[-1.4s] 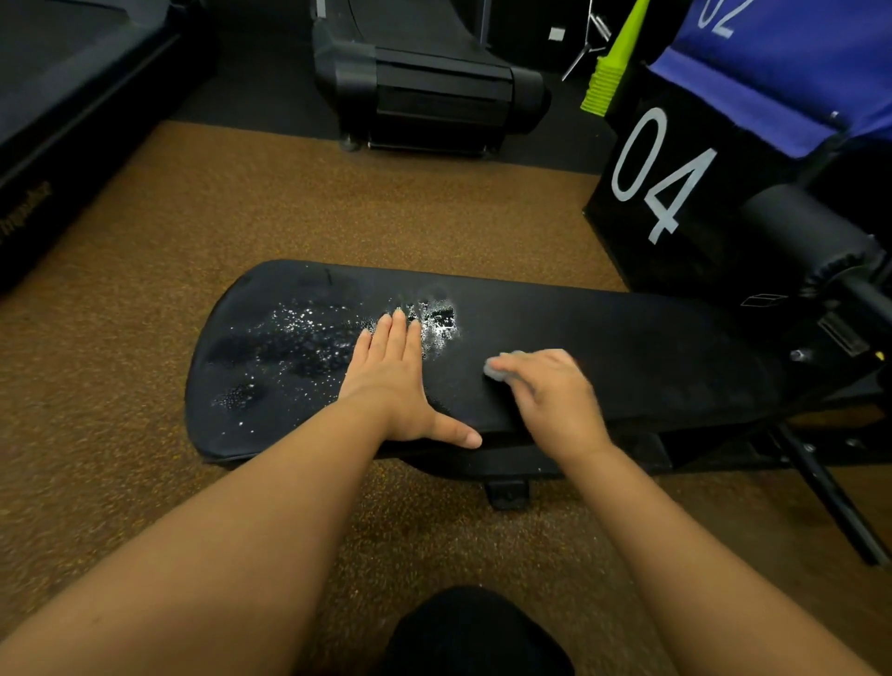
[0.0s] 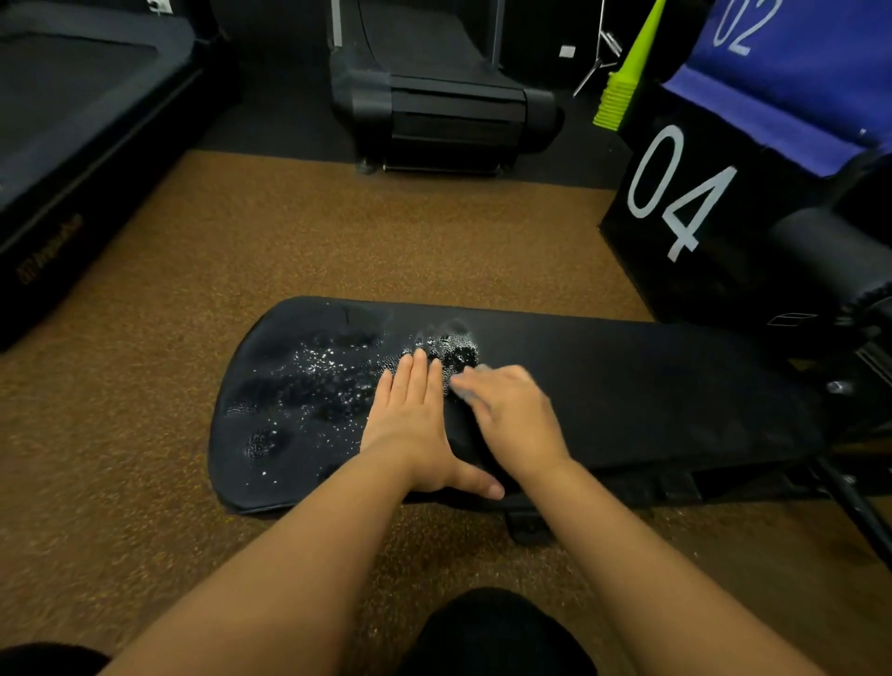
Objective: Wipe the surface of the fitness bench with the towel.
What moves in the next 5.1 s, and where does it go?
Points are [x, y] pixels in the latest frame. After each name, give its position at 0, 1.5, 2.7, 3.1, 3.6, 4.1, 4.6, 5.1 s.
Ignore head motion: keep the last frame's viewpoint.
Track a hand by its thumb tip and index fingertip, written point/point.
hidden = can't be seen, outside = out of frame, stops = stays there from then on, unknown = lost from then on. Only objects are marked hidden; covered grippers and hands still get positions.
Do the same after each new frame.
small gray towel: [464, 378] [483, 360] [469, 330] [473, 338] [428, 298] [450, 354] [431, 369] [411, 411]
left hand: [504, 490]/[434, 350] [474, 350]/[485, 335] [446, 323]/[465, 305] [453, 347]/[474, 327] [404, 301]/[422, 286] [440, 357]/[452, 341] [442, 443]/[372, 332] [434, 463]/[370, 344]
right hand: [464, 387]/[452, 380] [515, 380]/[502, 360] [512, 379]/[498, 361] [514, 381]/[498, 364] [514, 380]/[498, 364] [513, 381]/[497, 364] [431, 372]/[420, 342] [420, 426]/[403, 403]

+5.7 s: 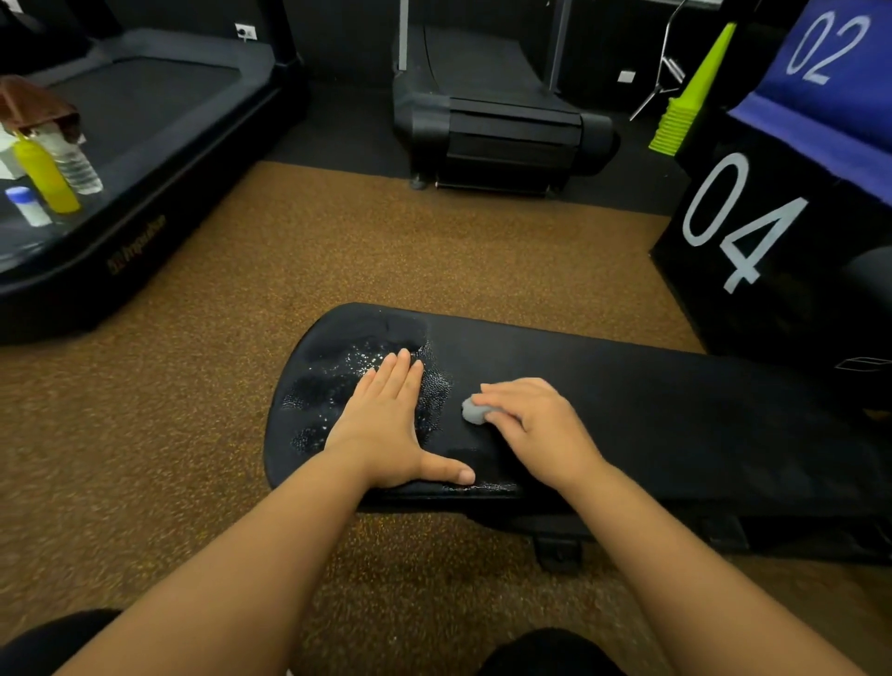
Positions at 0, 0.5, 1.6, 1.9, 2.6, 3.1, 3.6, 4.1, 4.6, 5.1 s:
small gray towel: [478, 410] [462, 465] [503, 445] [447, 474] [431, 432] [438, 426] [437, 399] [425, 390] [411, 396] [476, 400]
left hand: [474, 477]/[420, 354] [433, 398]/[418, 354] [407, 390]/[402, 352] [392, 394]/[383, 351] [388, 391]/[384, 352] [388, 391]/[384, 351] [387, 391]/[383, 350] [389, 389]/[385, 349] [388, 389]/[384, 348] [468, 400]/[469, 351]
right hand: [492, 412]/[475, 398] [473, 476]/[455, 459] [517, 451]/[500, 435] [458, 485]/[438, 471] [439, 434]/[425, 424] [447, 431]/[434, 419] [442, 405]/[432, 394] [432, 397]/[420, 386] [419, 402]/[405, 395] [488, 362]/[471, 346]

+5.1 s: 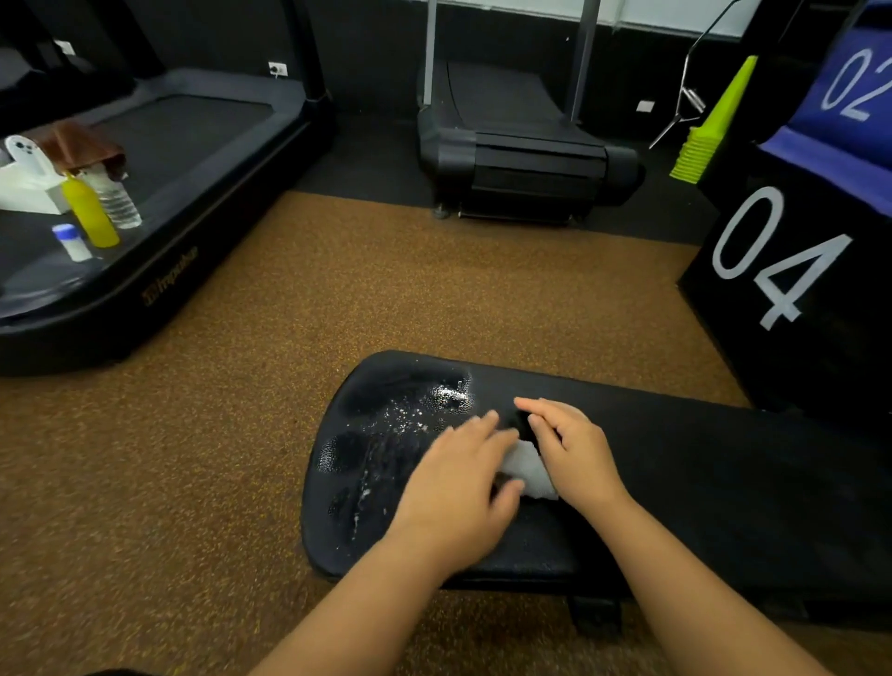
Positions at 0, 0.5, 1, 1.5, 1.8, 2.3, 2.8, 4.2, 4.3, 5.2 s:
small gray towel: [527, 470] [483, 408] [487, 394] [482, 367] [488, 393] [439, 385] [442, 357] [372, 353] [366, 373] [407, 395]
left hand: [520, 470]/[517, 414] [462, 403]/[471, 386] [463, 389]/[473, 372] [456, 363]/[464, 353] [479, 408]/[479, 360] [452, 446]/[378, 364] [452, 446]/[378, 362] [442, 471]/[344, 390] stops
right hand: [533, 421]/[515, 402] [525, 426]/[509, 413] [516, 427]/[502, 410] [516, 425]/[501, 416] [511, 414]/[506, 388] [452, 400]/[440, 377] [455, 360]/[443, 355] [384, 362]/[377, 367] [380, 385]/[370, 384] [425, 403]/[410, 397]

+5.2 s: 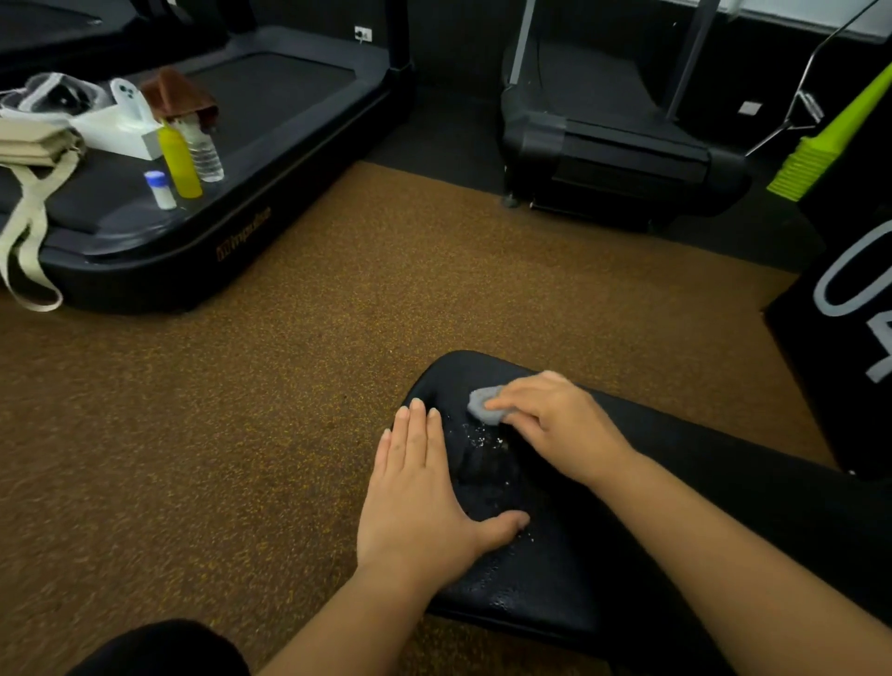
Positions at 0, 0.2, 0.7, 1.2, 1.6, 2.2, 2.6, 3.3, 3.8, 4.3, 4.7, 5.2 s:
small gray towel: [488, 404] [475, 391] [472, 428] [530, 444] [495, 420] [457, 416] [456, 419] [482, 422] [510, 438] [544, 474] [551, 494] [511, 474]
left hand: [526, 507]/[428, 394] [527, 508]/[429, 396] [526, 507]/[429, 395] [525, 438]/[538, 402] [479, 412]/[496, 392] [438, 421]/[458, 400] [437, 424]/[457, 404] [462, 419]/[479, 409] [501, 442]/[518, 423] [548, 479]/[566, 452] [556, 501]/[579, 469] [516, 588]/[378, 459]
right hand: [506, 417]/[490, 408] [488, 405]/[473, 396] [485, 439]/[464, 427] [579, 426]/[555, 409] [576, 430]/[551, 415] [574, 431]/[551, 418] [566, 435]/[546, 417] [577, 488]/[548, 440] [575, 489]/[550, 441] [574, 489]/[549, 440] [586, 474]/[548, 442] [522, 494]/[509, 441]

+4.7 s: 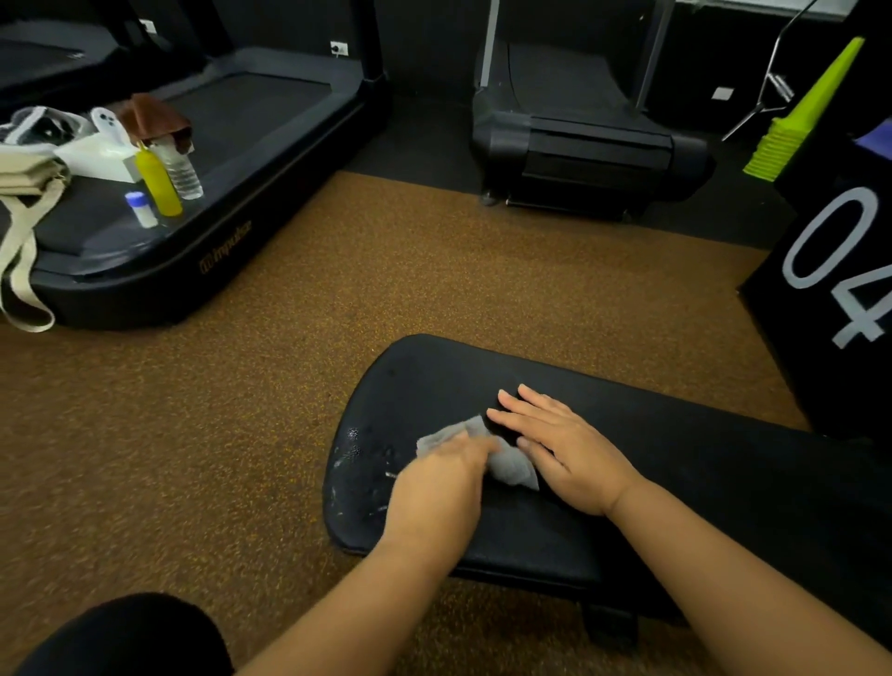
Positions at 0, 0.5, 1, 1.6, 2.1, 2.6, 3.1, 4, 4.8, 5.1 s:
small gray towel: [484, 450] [451, 437] [477, 426] [454, 492] [493, 421] [439, 476] [446, 431] [404, 520] [370, 529] [362, 511]
left hand: [487, 456]/[509, 427] [435, 522]/[325, 428] [440, 522]/[331, 426] [445, 524]/[333, 429] [448, 518]/[334, 427] [446, 517]/[332, 428] [448, 516]/[332, 426] [406, 597]/[434, 522] [360, 601]/[397, 526] [352, 567]/[386, 501]
right hand: [520, 433]/[487, 408] [460, 454]/[448, 408] [497, 441]/[478, 429] [475, 511]/[451, 501] [514, 429]/[490, 419] [466, 485]/[439, 475] [468, 440]/[447, 433] [488, 448]/[470, 418] stops

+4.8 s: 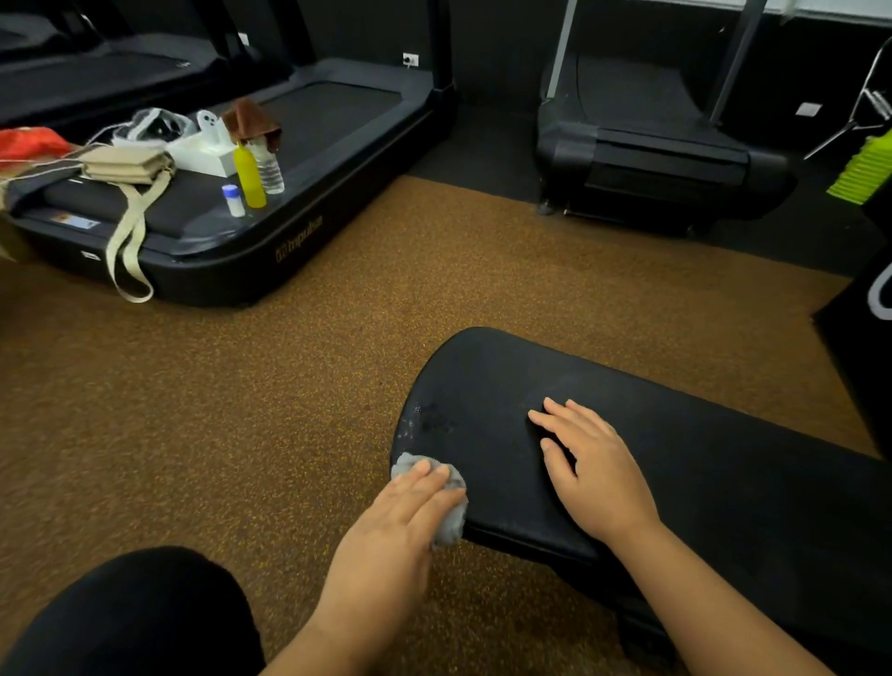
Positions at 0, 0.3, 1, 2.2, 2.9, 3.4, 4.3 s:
small gray towel: [433, 495] [427, 478] [413, 439] [488, 434] [484, 494] [548, 487] [561, 423]
left hand: [422, 557]/[459, 496] [415, 527]/[449, 472] [409, 463]/[430, 415] [503, 443]/[517, 402] [487, 606]/[462, 422] [523, 610]/[482, 422] [546, 593]/[502, 414]
right hand: [545, 439]/[530, 410] [546, 439]/[530, 411] [544, 442]/[529, 411] [568, 440]/[535, 415] [482, 518]/[472, 469] [556, 508]/[542, 473] [571, 435]/[550, 418]

